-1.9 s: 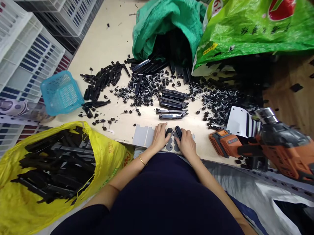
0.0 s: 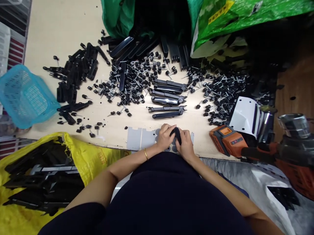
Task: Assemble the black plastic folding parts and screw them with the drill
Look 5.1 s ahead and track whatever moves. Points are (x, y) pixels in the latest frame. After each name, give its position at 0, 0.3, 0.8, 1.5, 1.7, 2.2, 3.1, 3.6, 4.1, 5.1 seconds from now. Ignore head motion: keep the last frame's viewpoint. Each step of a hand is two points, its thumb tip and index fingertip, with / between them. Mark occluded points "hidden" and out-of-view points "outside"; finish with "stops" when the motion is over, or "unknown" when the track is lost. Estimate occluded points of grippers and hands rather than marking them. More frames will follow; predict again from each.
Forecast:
black plastic channel piece: (178, 136) (178, 136) (173, 142) (175, 141) (174, 141) (171, 136) (177, 137) (178, 139) (176, 146) (174, 134)
short black plastic link: (173, 132) (174, 132) (164, 131) (164, 130) (164, 130) (159, 129) hidden hidden hidden hidden
long forked black plastic arm: hidden hidden hidden hidden hidden (198, 125) (200, 123) (200, 123) (201, 126) (200, 134)
left hand: (173, 131)/(177, 125) (173, 132)/(178, 127) (164, 131)/(167, 127) (165, 130)/(168, 125) (164, 129)/(168, 125) (161, 136)/(167, 126) (172, 142)/(171, 139) (176, 145)/(175, 141) (175, 150)/(177, 149) (173, 137)/(174, 130)
right hand: (178, 139)/(176, 127) (177, 140)/(177, 128) (244, 67)/(251, 58) (251, 56)/(255, 50) (261, 50)/(255, 49) (189, 130)/(193, 132) (192, 128)/(185, 135) (192, 127)/(186, 135) (193, 129)/(188, 138) (178, 138)/(177, 130)

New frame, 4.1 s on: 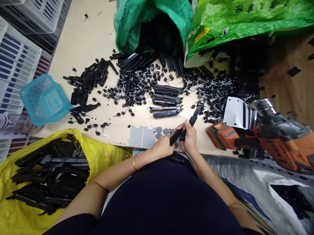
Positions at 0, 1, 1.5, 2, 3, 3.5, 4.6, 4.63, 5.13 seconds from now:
black plastic channel piece: (175, 138) (172, 131) (173, 131) (165, 129) (164, 128) (165, 129) (159, 128) (159, 127) (158, 131)
long forked black plastic arm: (194, 116) (196, 129) (198, 127) (189, 132) (194, 130) (195, 131) (182, 132) stops
left hand: (174, 143)/(175, 143) (172, 133)/(173, 127) (172, 134)/(173, 127) (171, 131)/(176, 124) (150, 124)/(149, 120) (152, 127)/(153, 126) (156, 138)/(150, 124) (156, 138)/(151, 124) (152, 138)/(156, 121)
right hand: (188, 119)/(184, 129) (176, 134)/(175, 128) (176, 135)/(175, 128) (194, 106)/(190, 104) (176, 128)/(177, 129) (179, 137)/(176, 126) (163, 130)/(151, 124) (163, 130)/(151, 124) (169, 132)/(162, 121)

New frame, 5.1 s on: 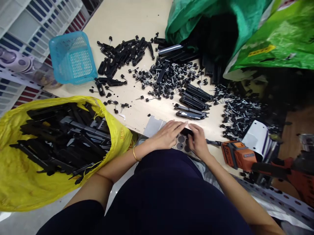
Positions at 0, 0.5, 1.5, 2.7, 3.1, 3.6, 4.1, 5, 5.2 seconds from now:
black plastic channel piece: (185, 131) (192, 138) (209, 151) (191, 119) stops
long forked black plastic arm: (209, 142) (205, 149) (224, 155) hidden hidden hidden hidden hidden hidden
black plastic channel piece: hidden hidden hidden hidden (209, 132) (202, 141) (197, 137) (194, 138) (192, 137)
short black plastic link: hidden hidden hidden hidden hidden (174, 123) (185, 132) stops
left hand: (174, 136)/(187, 121) (184, 141)/(201, 133) (214, 162)/(218, 141) (157, 81)/(158, 73) (123, 81)/(124, 79) (172, 134)/(179, 135) (184, 134)/(187, 127) stops
right hand: (191, 136)/(190, 123) (202, 150)/(201, 148) unknown

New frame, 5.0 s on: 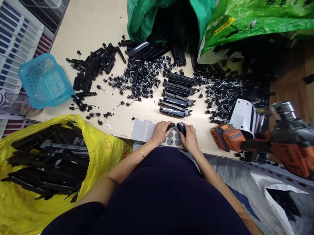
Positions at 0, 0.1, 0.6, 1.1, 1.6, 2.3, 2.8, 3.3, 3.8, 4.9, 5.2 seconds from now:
black plastic channel piece: (182, 129) (180, 129) (180, 130) (181, 130) (180, 131) (176, 136) (177, 134) (175, 131) (173, 131) (182, 130) (182, 130)
short black plastic link: (170, 127) (172, 127) (174, 126) (176, 126) (176, 126) (167, 126) (167, 125) (164, 122) hidden hidden hidden
long forked black plastic arm: hidden hidden hidden hidden hidden hidden hidden (212, 97) (201, 123) (205, 117) (207, 116)
left hand: (172, 128)/(173, 122) (173, 128)/(173, 122) (173, 127)/(174, 123) (175, 125)/(176, 121) (176, 126)/(179, 121) (167, 126)/(171, 122) (167, 125)/(171, 120) (163, 123)/(165, 118) (169, 130)/(172, 127) (184, 134)/(183, 130) (184, 133)/(183, 130)
right hand: (180, 132)/(180, 123) (180, 132)/(179, 123) (179, 132)/(177, 123) (180, 132)/(178, 122) (180, 134)/(178, 122) (207, 101)/(204, 98) (229, 53)/(228, 52) (238, 102)/(236, 98) (199, 125)/(205, 125) (194, 121)/(189, 124) (195, 120)/(190, 124)

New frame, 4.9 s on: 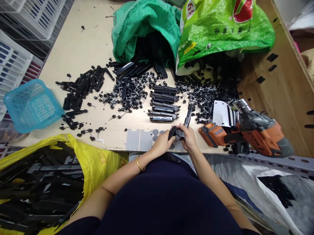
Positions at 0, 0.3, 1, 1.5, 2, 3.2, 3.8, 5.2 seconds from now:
black plastic channel piece: (172, 133) (172, 133) (170, 134) (169, 134) (171, 136) (163, 130) (165, 134) (160, 128)
short black plastic link: hidden hidden hidden hidden hidden (151, 145) hidden (149, 134)
long forked black plastic arm: (188, 119) (189, 117) (189, 118) (187, 118) (184, 118) (184, 127) (186, 130) (178, 133)
left hand: (174, 137)/(172, 134) (173, 136)/(173, 133) (172, 137)/(171, 134) (170, 138)/(168, 134) (169, 141)/(167, 134) (161, 132)/(163, 129) (162, 135)/(165, 130) (128, 121)/(128, 117)
right hand: (179, 123)/(176, 127) (180, 122)/(177, 126) (178, 124)/(179, 129) (176, 125)/(178, 129) (173, 124)/(175, 129) (173, 131)/(175, 136) (168, 136)/(166, 129) (179, 125)/(180, 123)

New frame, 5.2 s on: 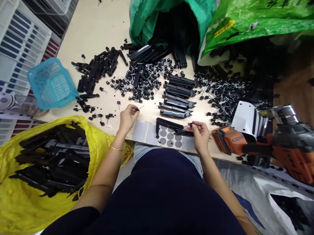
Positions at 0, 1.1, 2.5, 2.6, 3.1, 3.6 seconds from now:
black plastic channel piece: (170, 124) (170, 124) (169, 125) (169, 124) (173, 124) (178, 131)
long forked black plastic arm: (189, 133) (197, 135) (198, 133) (198, 134) (187, 134) (193, 139)
left hand: (138, 112)/(138, 108) (156, 120)/(161, 118) (158, 132)/(156, 120) (158, 130)/(155, 119) (151, 129)/(165, 119) (167, 143)/(184, 126)
right hand: (192, 124)/(193, 123) (182, 134)/(184, 125) (184, 133)/(181, 124) (183, 134)/(181, 123) (184, 136)/(186, 131) (193, 141)/(192, 138)

